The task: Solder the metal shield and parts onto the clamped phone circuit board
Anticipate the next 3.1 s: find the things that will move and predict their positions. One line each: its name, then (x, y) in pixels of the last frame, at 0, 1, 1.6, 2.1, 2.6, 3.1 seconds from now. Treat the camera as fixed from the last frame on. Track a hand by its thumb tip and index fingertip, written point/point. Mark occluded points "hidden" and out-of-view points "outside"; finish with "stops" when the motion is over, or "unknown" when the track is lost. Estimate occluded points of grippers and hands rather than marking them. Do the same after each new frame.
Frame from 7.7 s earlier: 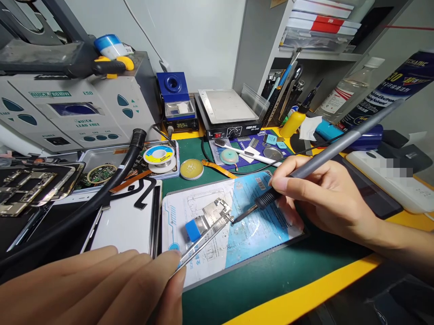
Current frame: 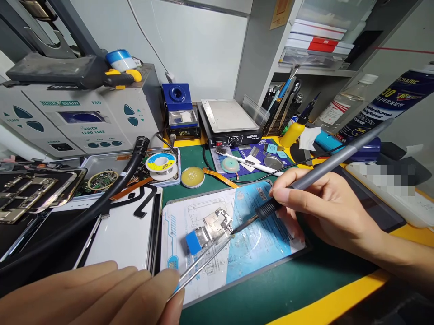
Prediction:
grey soldering iron: (302, 183) (298, 177) (302, 175) (310, 174) stops
metal tweezers: hidden hidden (147, 223) (167, 226) (171, 219) (183, 210)
right hand: (274, 194)/(281, 203) (276, 182)/(286, 191) (280, 180)/(285, 188) (281, 178)/(287, 193) (281, 179)/(295, 194) (280, 181)/(295, 195)

